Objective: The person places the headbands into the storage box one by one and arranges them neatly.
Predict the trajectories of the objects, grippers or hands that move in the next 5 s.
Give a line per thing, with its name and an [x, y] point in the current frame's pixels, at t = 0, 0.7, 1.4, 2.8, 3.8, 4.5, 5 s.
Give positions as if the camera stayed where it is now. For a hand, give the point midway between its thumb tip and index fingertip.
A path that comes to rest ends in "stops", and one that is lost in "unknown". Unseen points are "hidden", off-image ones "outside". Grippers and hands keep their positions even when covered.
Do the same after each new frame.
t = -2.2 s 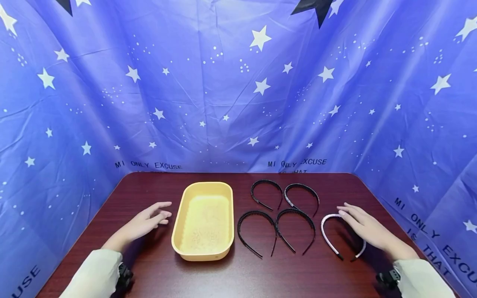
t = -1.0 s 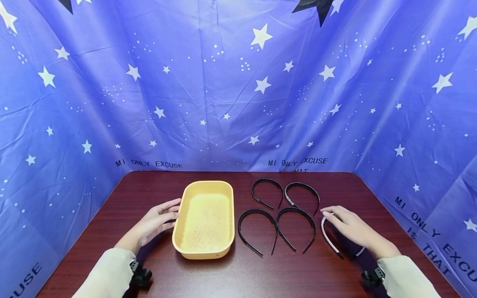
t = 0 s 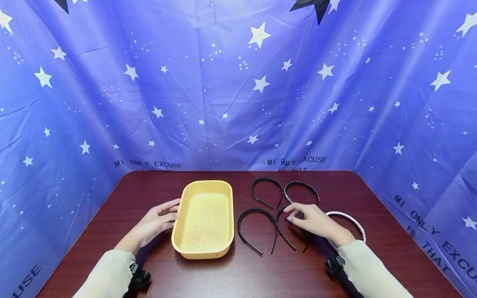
black toothed headband: [257, 229] [257, 229] [257, 229] [259, 227] [258, 219] [254, 213] [246, 210]
right hand: [291, 217] [277, 212] [268, 212] [270, 209] [270, 201] [266, 195] [258, 192]

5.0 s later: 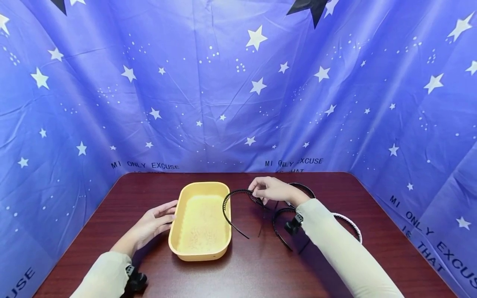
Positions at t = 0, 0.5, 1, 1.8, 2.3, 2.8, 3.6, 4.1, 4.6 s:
black toothed headband: [243, 211] [231, 211] [222, 213] [202, 216] [201, 221] [199, 222] [200, 226] stops
right hand: [255, 193] [244, 194] [234, 197] [216, 200] [213, 204] [212, 205] stops

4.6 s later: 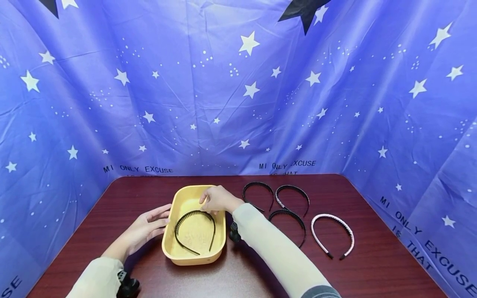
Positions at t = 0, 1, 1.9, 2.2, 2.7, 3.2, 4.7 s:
right hand: [204, 209] [203, 207] [222, 203] [230, 204] [249, 203] [267, 202] [305, 215]

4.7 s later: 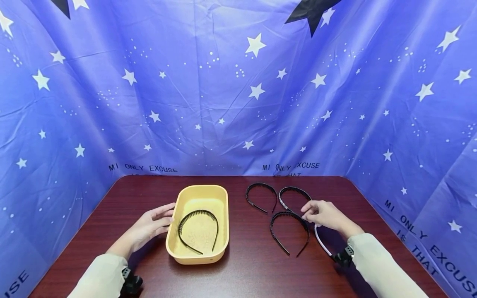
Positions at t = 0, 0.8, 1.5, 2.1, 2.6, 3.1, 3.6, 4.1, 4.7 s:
black toothed headband: [289, 232] [289, 231] [289, 231] [290, 232] [290, 231] [288, 229] [285, 226] [278, 222] [268, 219]
right hand: [308, 217] [305, 221] [305, 219] [305, 218] [303, 217] [302, 215] [298, 212] [289, 207] [280, 204]

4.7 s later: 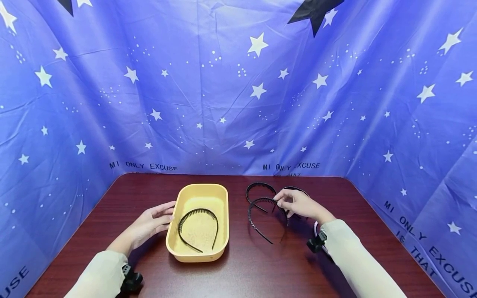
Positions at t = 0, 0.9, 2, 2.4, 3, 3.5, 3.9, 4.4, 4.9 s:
black toothed headband: [268, 219] [252, 216] [231, 219] [223, 219] [212, 218] [205, 219] [201, 221] stops
right hand: [280, 203] [263, 201] [243, 202] [235, 202] [224, 200] [217, 201] [211, 202] stops

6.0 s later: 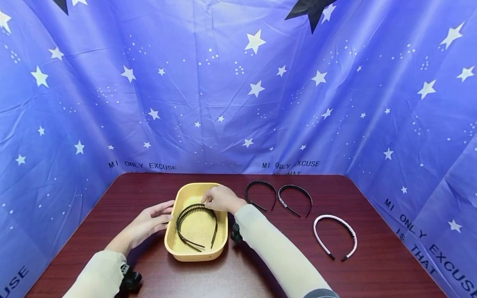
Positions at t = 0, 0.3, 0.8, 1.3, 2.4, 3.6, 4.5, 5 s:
right hand: [207, 206] [208, 206] [207, 206] [205, 204] [205, 200] [215, 202] [233, 207] [249, 209]

